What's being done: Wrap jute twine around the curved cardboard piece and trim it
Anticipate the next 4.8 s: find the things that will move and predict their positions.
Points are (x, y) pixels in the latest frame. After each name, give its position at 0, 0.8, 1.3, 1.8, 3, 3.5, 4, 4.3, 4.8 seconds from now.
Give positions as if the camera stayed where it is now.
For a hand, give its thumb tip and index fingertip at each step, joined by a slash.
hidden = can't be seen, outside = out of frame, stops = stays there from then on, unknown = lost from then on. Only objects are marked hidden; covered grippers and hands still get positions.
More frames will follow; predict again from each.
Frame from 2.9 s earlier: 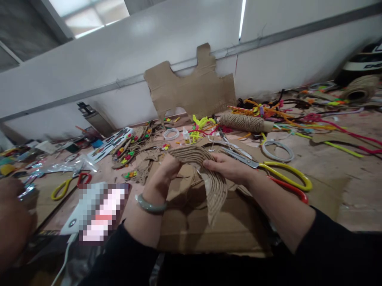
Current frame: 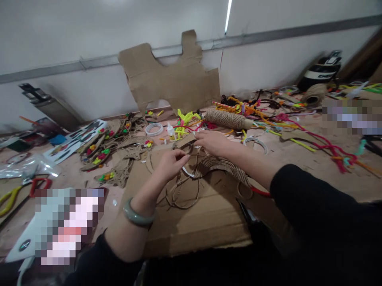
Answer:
loose strand of jute twine: (190, 153) (185, 143) (200, 131) (204, 133) (208, 119) (204, 124) (182, 127) (188, 116) (233, 114)
left hand: (189, 156)/(188, 161) (191, 155)/(190, 161) (171, 151)/(170, 153) (165, 142)/(166, 143) (176, 148)/(178, 147) (164, 137)/(165, 139) unknown
right hand: (203, 145)/(195, 148) (197, 126)/(198, 130) unknown

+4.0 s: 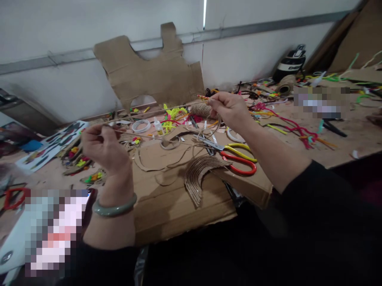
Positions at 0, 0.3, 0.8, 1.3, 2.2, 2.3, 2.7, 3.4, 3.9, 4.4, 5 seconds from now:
curved twine-covered cardboard piece: (199, 167) (199, 167) (199, 167) (199, 167) (199, 167) (199, 167) (199, 167) (200, 169) (167, 153) (151, 138) (171, 140)
loose strand of jute twine: (161, 114) (168, 105) (209, 99) (175, 138) (185, 126) (178, 136) (180, 130) (214, 122) (206, 118) (187, 118) (196, 113)
right hand: (207, 103)/(206, 108) (221, 86)/(219, 93) (312, 63)/(303, 62) (185, 134)/(180, 128) (206, 114)/(201, 115) (184, 129)/(179, 129) (192, 120)/(191, 125) (214, 121)/(214, 123) (201, 110)/(205, 116) (184, 115)/(186, 121) (197, 111)/(192, 112)

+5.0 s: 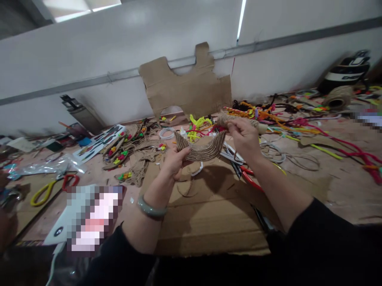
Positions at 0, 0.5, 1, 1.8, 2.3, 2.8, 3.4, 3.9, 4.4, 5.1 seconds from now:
loose strand of jute twine: (226, 126) (208, 142) (203, 148) (200, 150) (200, 150) (200, 151) (203, 153) (203, 153) (204, 153) (208, 152)
left hand: (193, 147)/(191, 146) (199, 150)/(196, 149) (202, 152)/(200, 149) (202, 151)/(198, 148) (203, 150)/(199, 148) (202, 149)/(199, 148) (198, 149)/(195, 148) (200, 151)/(199, 151) (202, 153)/(201, 155) (196, 152)/(192, 150)
right hand: (227, 124)/(222, 124) (210, 142)/(203, 141) (206, 148)/(201, 149) (204, 152)/(199, 151) (205, 154)/(201, 154) (204, 156)/(200, 153) (207, 153)/(204, 154) (209, 153)/(205, 154) (208, 155)/(201, 152) (214, 155)/(204, 152)

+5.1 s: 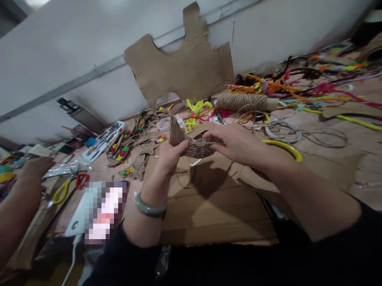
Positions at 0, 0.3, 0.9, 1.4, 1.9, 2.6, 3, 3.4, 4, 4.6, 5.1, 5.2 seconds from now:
curved twine-covered cardboard piece: (195, 148) (195, 151) (197, 156) (196, 156) (196, 157) (191, 141) (187, 140) stops
loose strand of jute twine: (205, 140) (221, 126) (205, 146) (204, 148) (205, 151) (206, 142) (202, 140) (202, 142) (204, 141) (205, 145) stops
left hand: (191, 141)/(188, 140) (191, 143)/(186, 141) (196, 148)/(192, 147) (195, 147)/(191, 146) (198, 148)/(192, 147) (207, 145)/(202, 142) (201, 141)/(197, 140) (201, 140)/(199, 140) (198, 141)/(195, 140) (201, 143)/(197, 142) stops
right hand: (212, 143)/(201, 140) (224, 128)/(219, 127) (212, 148)/(204, 150) (211, 146)/(206, 151) (210, 150)/(207, 155) (206, 144)/(199, 144) (206, 140)/(199, 142) (206, 142)/(201, 147) (204, 142)/(201, 145) (204, 145)/(203, 151) (207, 147)/(208, 152) (207, 147)/(208, 153)

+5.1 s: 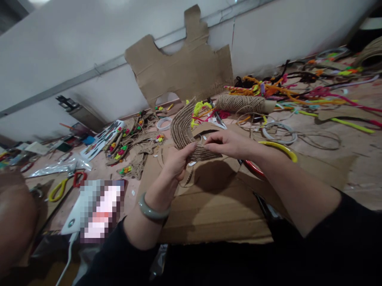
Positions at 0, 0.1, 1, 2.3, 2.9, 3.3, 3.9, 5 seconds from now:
curved twine-covered cardboard piece: (184, 141) (185, 140) (183, 138) (172, 135) (174, 134) (185, 138) (186, 139) (168, 131)
scissors with red and yellow handles: (258, 156) (258, 156) (258, 156) (275, 168) (282, 177) (281, 177) (277, 175) hidden
loose strand of jute twine: (204, 144) (204, 144) (209, 143) (253, 128) stops
left hand: (199, 144)/(195, 142) (200, 144)/(197, 142) (201, 145)/(199, 142) (188, 137)/(186, 136) (191, 140)/(189, 138) (199, 146)/(199, 146) (200, 147)/(199, 145) (188, 137)/(185, 136)
right hand: (205, 147)/(206, 152) (205, 147)/(206, 152) (210, 143)/(212, 147) (287, 177)/(272, 159) (288, 201)/(269, 176) (277, 197)/(263, 170) (264, 186)/(259, 165) unknown

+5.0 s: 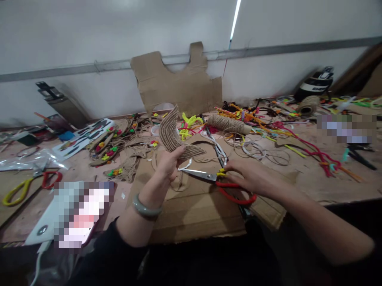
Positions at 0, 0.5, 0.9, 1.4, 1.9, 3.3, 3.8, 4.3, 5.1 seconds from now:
curved twine-covered cardboard piece: (171, 139) (179, 143) (179, 142) (181, 145) (191, 160) (195, 162) (172, 150) (173, 146) (179, 147)
left hand: (188, 146)/(185, 145) (196, 151)/(194, 149) (194, 150)/(192, 150) (191, 146)/(188, 146) (195, 151)/(193, 151) (202, 156)/(199, 156) (170, 138)/(170, 135) (171, 137)/(169, 137) (181, 142)/(176, 140)

